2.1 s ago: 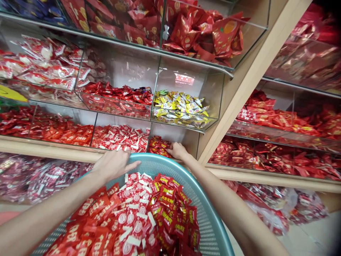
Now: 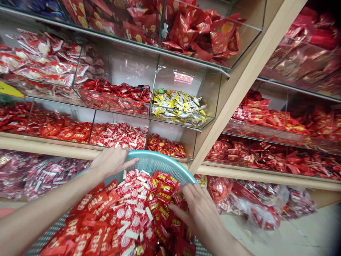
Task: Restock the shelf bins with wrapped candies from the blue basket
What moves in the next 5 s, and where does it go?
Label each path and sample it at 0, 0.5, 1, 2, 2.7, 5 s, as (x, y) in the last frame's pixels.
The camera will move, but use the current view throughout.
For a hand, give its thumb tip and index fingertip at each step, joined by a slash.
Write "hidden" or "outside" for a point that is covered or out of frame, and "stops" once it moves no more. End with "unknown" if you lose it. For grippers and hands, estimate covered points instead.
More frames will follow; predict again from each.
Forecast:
right hand: (173, 204)/(180, 200) (181, 150)/(176, 151) (183, 158)/(178, 157) (176, 171)/(175, 163) (170, 219)/(171, 219) (183, 146)/(182, 146)

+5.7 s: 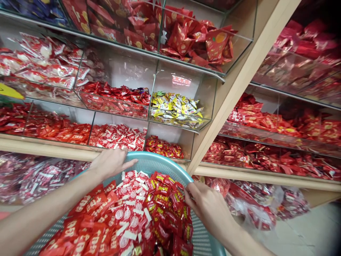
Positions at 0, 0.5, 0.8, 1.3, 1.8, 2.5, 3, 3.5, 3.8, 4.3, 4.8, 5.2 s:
blue plastic basket of candies: (130, 213) (131, 212) (131, 210) (132, 210) (131, 210) (132, 209) (131, 210) (131, 211) (131, 210) (132, 208) stops
right hand: (188, 189)/(191, 199) (182, 161)/(185, 163) (172, 150)/(174, 149) (169, 156)/(175, 150) (170, 155)/(172, 149) (170, 153)/(173, 148) (172, 146)/(173, 145) (180, 185)/(178, 186) (178, 187)/(177, 188) (176, 153)/(175, 153) (171, 159)/(175, 158) (175, 155)/(174, 156)

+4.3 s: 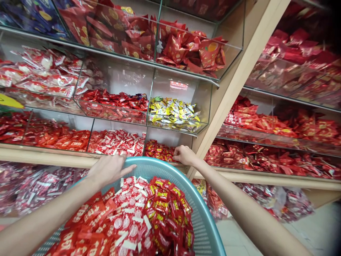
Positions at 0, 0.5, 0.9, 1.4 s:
right hand: (176, 158)/(175, 158) (171, 163)/(175, 162) (175, 159)/(175, 160) (172, 160)/(174, 158)

